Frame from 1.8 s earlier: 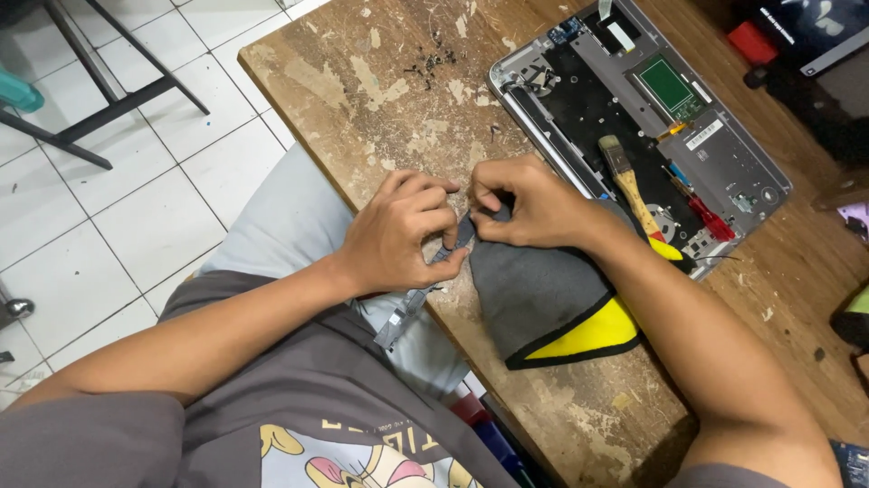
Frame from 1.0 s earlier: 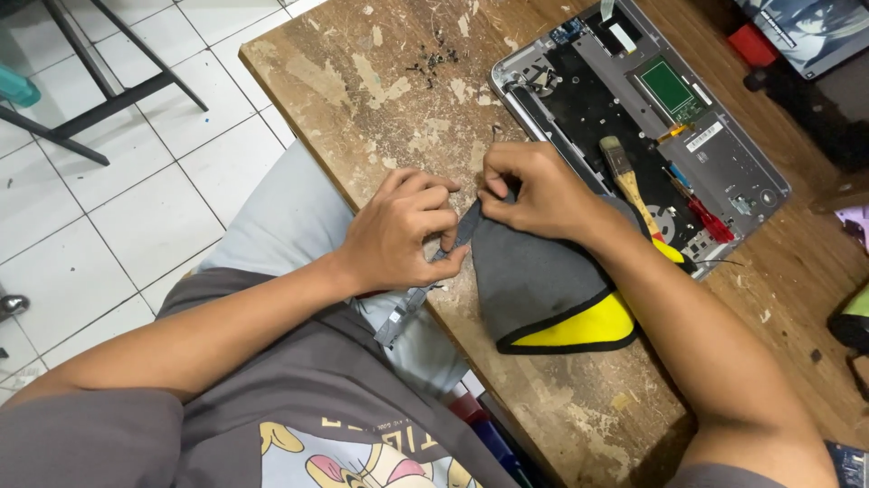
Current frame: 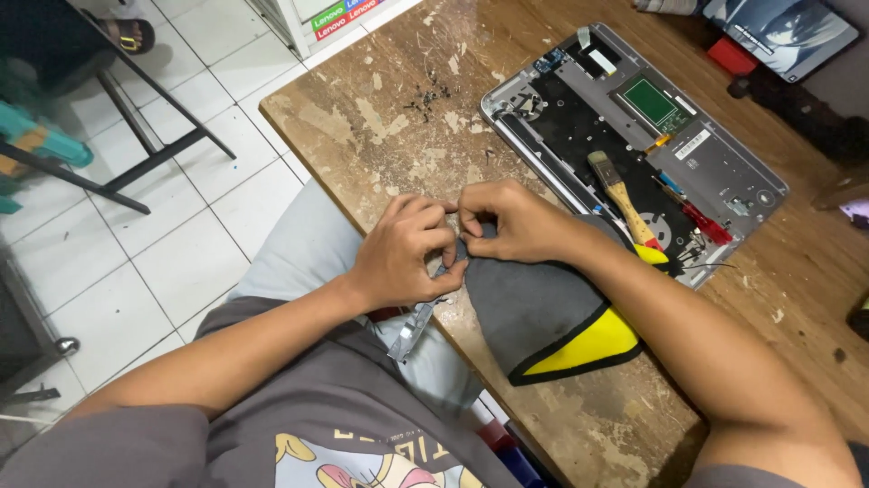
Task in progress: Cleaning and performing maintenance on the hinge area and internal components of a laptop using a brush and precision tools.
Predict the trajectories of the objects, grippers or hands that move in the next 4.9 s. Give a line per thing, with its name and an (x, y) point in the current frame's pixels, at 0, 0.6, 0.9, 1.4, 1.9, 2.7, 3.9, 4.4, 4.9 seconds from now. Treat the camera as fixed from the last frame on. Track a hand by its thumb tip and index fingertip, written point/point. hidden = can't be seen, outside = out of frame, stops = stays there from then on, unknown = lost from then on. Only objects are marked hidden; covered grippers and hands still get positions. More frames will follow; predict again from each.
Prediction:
long thin dark gray strip: (433, 289) (431, 295) (434, 292) (442, 288) (448, 280) stops
left hand: (465, 261)/(439, 262) (460, 264)/(434, 263) (458, 259)/(433, 263) (457, 257)/(437, 256) (442, 266)/(448, 252) (450, 274)/(449, 257) (455, 276)/(453, 260) stops

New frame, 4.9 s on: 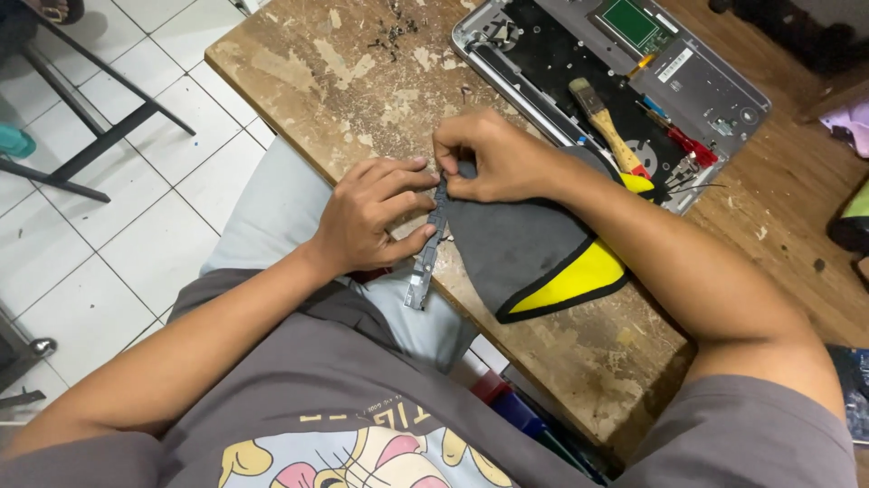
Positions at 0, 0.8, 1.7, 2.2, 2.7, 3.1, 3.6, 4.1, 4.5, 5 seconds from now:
gray and yellow cloth: (531, 240) (534, 246) (535, 245) (533, 239) (530, 242) (533, 236) (534, 228) (536, 222) (534, 225) (533, 229)
left hand: (439, 227)/(429, 208) (437, 226)/(430, 210) (437, 223)/(430, 207) (437, 223)/(429, 207) (436, 221)/(428, 209) (439, 220)/(427, 210) (438, 218)/(421, 212) (433, 213)/(430, 205) (432, 213)/(447, 196) (434, 212)/(448, 195)
right hand: (451, 177)/(452, 173) (450, 182)/(452, 179) (451, 186)/(453, 182) (451, 179)/(454, 175) (450, 180)/(453, 177) (450, 177)/(456, 170) (455, 164)/(464, 157) (469, 150)/(485, 148) (461, 162)/(475, 157) (455, 156)/(471, 158)

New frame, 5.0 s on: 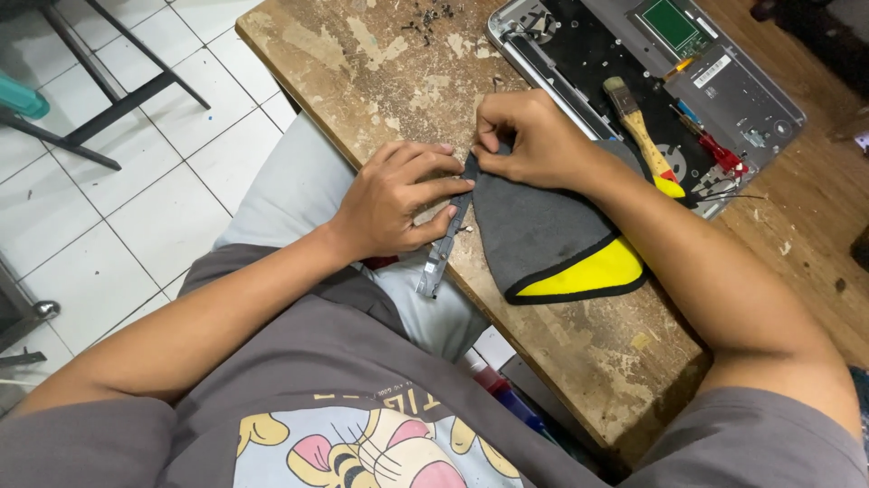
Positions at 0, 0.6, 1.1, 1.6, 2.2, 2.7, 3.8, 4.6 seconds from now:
gray and yellow cloth: (554, 228) (556, 228) (555, 229) (552, 226) (554, 233) (555, 230) (552, 223) (554, 209)
right hand: (480, 149)/(498, 152) (485, 161)/(506, 153) (483, 160)/(506, 150) (482, 152)/(505, 146) (476, 161)/(498, 155) (483, 162)/(505, 154) (478, 137)/(512, 137) (495, 114)/(525, 120)

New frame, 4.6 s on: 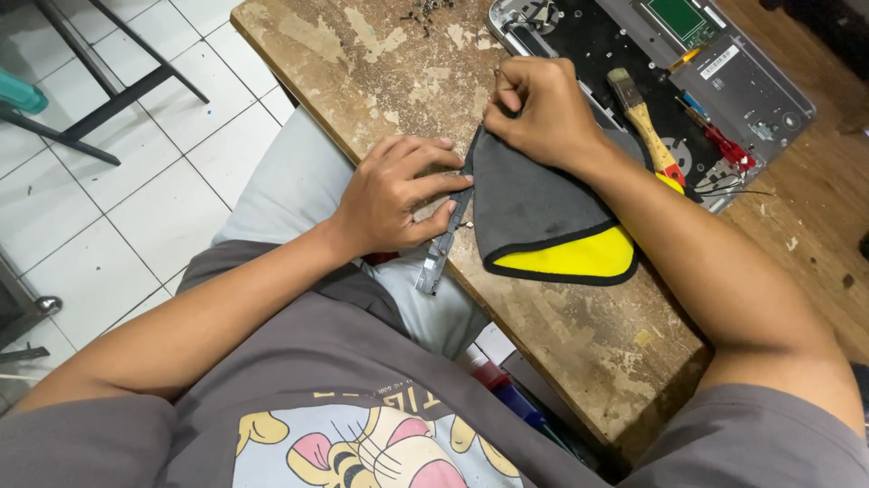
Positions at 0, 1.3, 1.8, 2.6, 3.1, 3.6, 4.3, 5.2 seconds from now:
gray and yellow cloth: (555, 203) (557, 217) (555, 218) (556, 212) (555, 213) (554, 212) (554, 218) (561, 225)
long thin dark gray strip: (455, 210) (455, 211) (455, 211) (454, 211) (452, 211) (443, 205) (441, 206) (436, 159)
left hand: (452, 197)/(468, 184) (452, 199)/(468, 185) (452, 198)/(468, 185) (449, 198)/(464, 185) (461, 206)/(456, 187) (456, 202)/(452, 194) (460, 203)/(449, 195) (433, 177)/(442, 198)
right hand: (495, 107)/(526, 112) (483, 149)/(512, 139) (467, 142)/(508, 147) (491, 122)/(506, 127) (489, 129)/(495, 128) (494, 129)/(496, 127) (484, 143)/(488, 143) (475, 183)/(480, 174)

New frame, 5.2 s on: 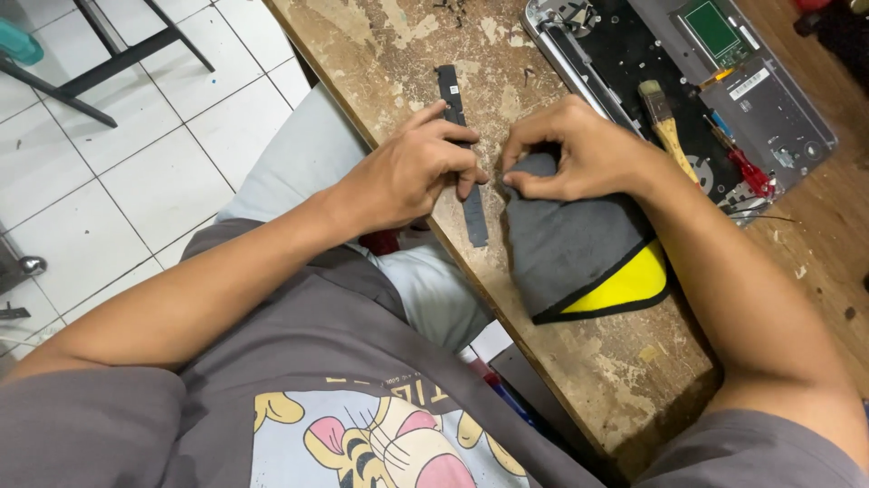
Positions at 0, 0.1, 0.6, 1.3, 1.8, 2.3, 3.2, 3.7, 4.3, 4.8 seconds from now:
gray and yellow cloth: (584, 235) (575, 247) (572, 244) (579, 236) (581, 235) (576, 243) (571, 244) stops
left hand: (456, 173)/(463, 196) (461, 168)/(467, 186) (454, 170)/(465, 174) (457, 167)/(467, 173) (459, 167)/(467, 175) stops
right hand: (500, 184)/(506, 176) (491, 196)/(496, 189) (489, 176)/(500, 167) (496, 174)/(507, 163) (497, 173)/(505, 163) (493, 184)/(500, 172) (489, 180)/(498, 168) (489, 163)/(496, 162) (493, 152)/(500, 153) (482, 165)/(489, 159)

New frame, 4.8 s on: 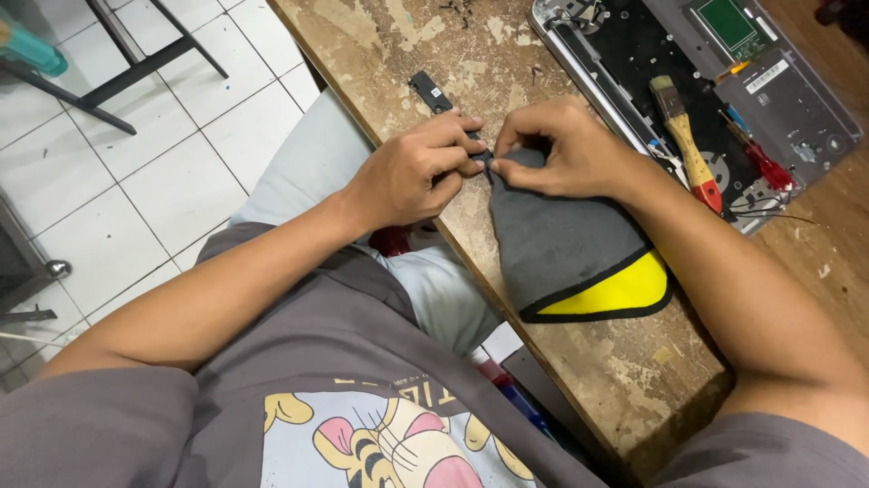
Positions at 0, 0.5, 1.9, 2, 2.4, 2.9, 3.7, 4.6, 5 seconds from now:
gray and yellow cloth: (577, 237) (574, 237) (581, 232) (583, 236) (584, 232) (574, 235) (595, 233) stops
wooden brush with red tip: (683, 137) (683, 137) (683, 137) (683, 137) (683, 137) (683, 137) (698, 146) (523, 156) (488, 149)
right hand: (490, 163)/(497, 157) (492, 165)/(498, 155) (500, 166)/(503, 164) (497, 175)/(499, 172) (498, 174)/(503, 166) (496, 160)/(500, 155) (630, 110)/(658, 83) (521, 124)/(487, 136) (481, 148)/(467, 118)

